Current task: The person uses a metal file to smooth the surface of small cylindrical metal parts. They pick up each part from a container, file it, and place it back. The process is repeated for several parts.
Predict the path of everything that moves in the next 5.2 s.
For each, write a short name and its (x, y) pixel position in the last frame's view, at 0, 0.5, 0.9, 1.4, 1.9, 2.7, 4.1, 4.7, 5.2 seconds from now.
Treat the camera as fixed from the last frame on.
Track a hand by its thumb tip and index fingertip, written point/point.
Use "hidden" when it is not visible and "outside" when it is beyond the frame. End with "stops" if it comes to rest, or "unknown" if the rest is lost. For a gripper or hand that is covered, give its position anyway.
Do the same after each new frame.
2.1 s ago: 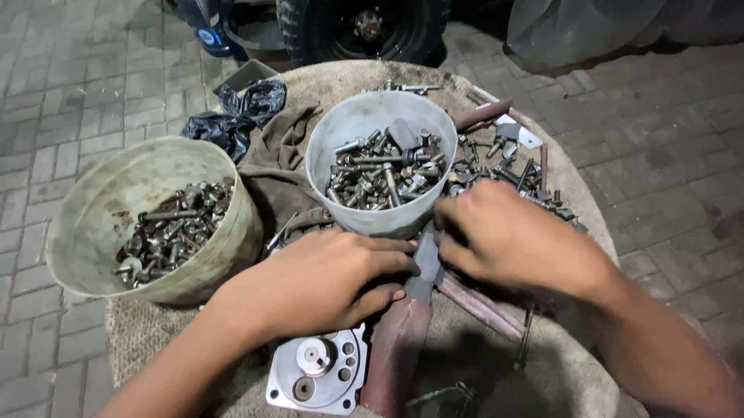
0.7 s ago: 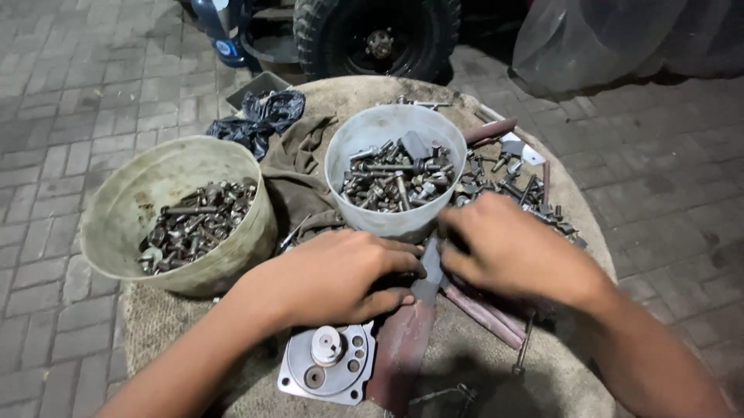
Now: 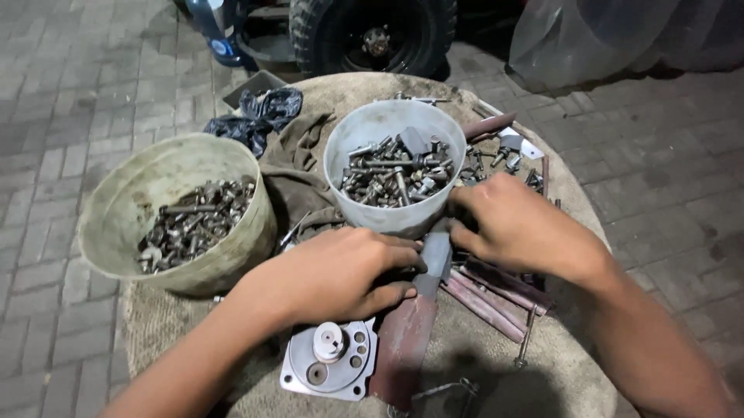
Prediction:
small cylindrical metal part: hidden (426, 245) (427, 250) (425, 250) (430, 291) hidden hidden hidden hidden
left hand: (411, 292)/(409, 277) (425, 258)/(400, 237) (432, 259)/(397, 242) (432, 269)/(407, 243) (409, 279)/(404, 282) (387, 321)/(426, 301) (396, 333)/(421, 304) (401, 331)/(421, 302) (394, 325)/(416, 304)
right hand: (448, 227)/(445, 223) (433, 236)/(415, 235) (433, 240)/(414, 242) (431, 245)/(415, 246) (440, 299)/(439, 292) (431, 355)/(431, 357) (448, 305)/(411, 310) (439, 338)/(446, 353) (435, 319)/(418, 303)

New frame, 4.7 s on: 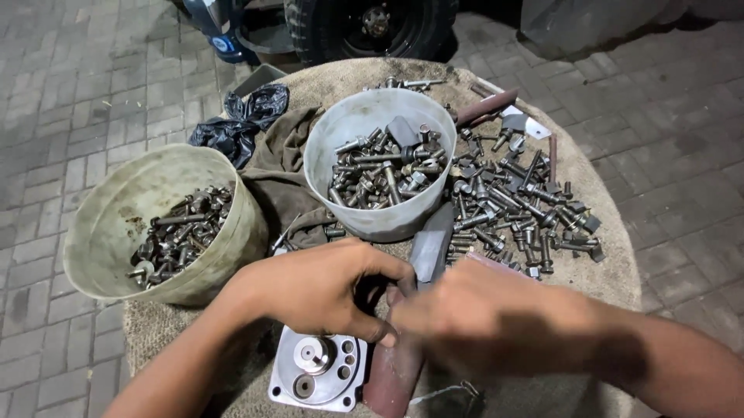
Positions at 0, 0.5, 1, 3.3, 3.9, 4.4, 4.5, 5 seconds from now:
right hand: (428, 345)/(436, 361) (427, 322)/(409, 306) (420, 339)/(423, 345) (417, 370)/(404, 397) (417, 381)/(387, 399) (396, 359)/(420, 359) (398, 339)/(417, 338) (421, 369)/(428, 387)

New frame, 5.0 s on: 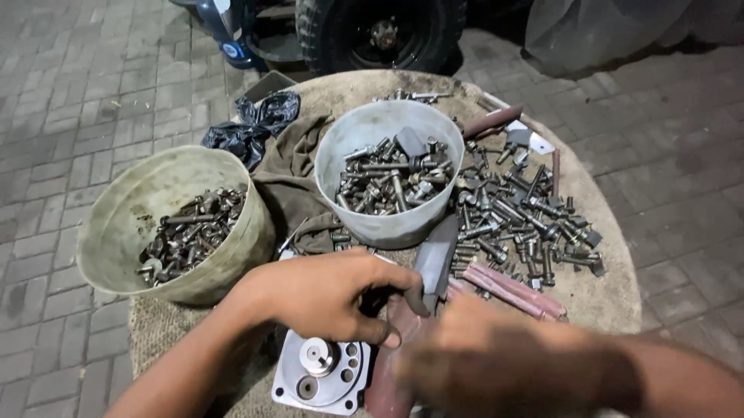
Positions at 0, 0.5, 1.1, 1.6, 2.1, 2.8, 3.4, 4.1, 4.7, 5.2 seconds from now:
small cylindrical metal part: hidden hidden hidden hidden hidden (424, 248) (417, 249) (409, 260) (412, 252) (417, 241)
left hand: (385, 332)/(415, 314) (390, 341)/(409, 318) (385, 336)/(406, 314) (386, 338)/(411, 313) (389, 339)/(415, 312) (408, 300)/(397, 281) (399, 270)/(392, 240) (393, 255)/(391, 249) (398, 262)/(393, 243) (410, 258)/(400, 225)
right hand: (428, 371)/(434, 391) (401, 373)/(421, 366) (421, 377)/(432, 377) (420, 351)/(411, 359) (421, 366)/(407, 389) (440, 243)/(427, 229) (429, 244)/(420, 234) (417, 251)/(410, 242) (420, 242)/(409, 234) (428, 232)/(415, 218)

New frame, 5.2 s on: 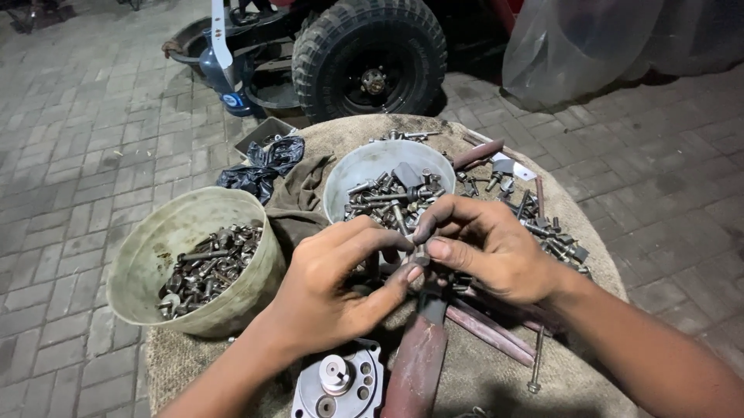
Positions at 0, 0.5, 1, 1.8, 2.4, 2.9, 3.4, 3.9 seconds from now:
small cylindrical metal part: (421, 258) (438, 283) hidden hidden hidden hidden hidden hidden
left hand: (416, 272)/(405, 245) (420, 293)/(433, 288) (430, 309)/(421, 291) (405, 331)/(404, 326) (400, 331)/(384, 320) (404, 330)/(386, 320) (408, 333)/(383, 319) (410, 333)/(388, 323)
right hand: (429, 250)/(417, 239) (447, 280)/(439, 268) (454, 286)/(450, 281) (445, 378)/(462, 380) (460, 320)/(401, 405) (417, 364)/(438, 362) (466, 332)/(426, 397) (419, 386)/outside

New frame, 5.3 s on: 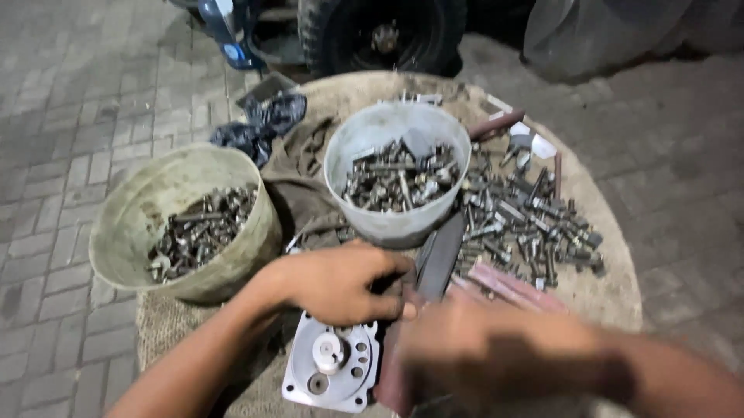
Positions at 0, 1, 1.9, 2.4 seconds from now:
right hand: (404, 342)/(393, 386) (424, 338)/(417, 344) (455, 379)/(459, 373) (519, 373)/(507, 364)

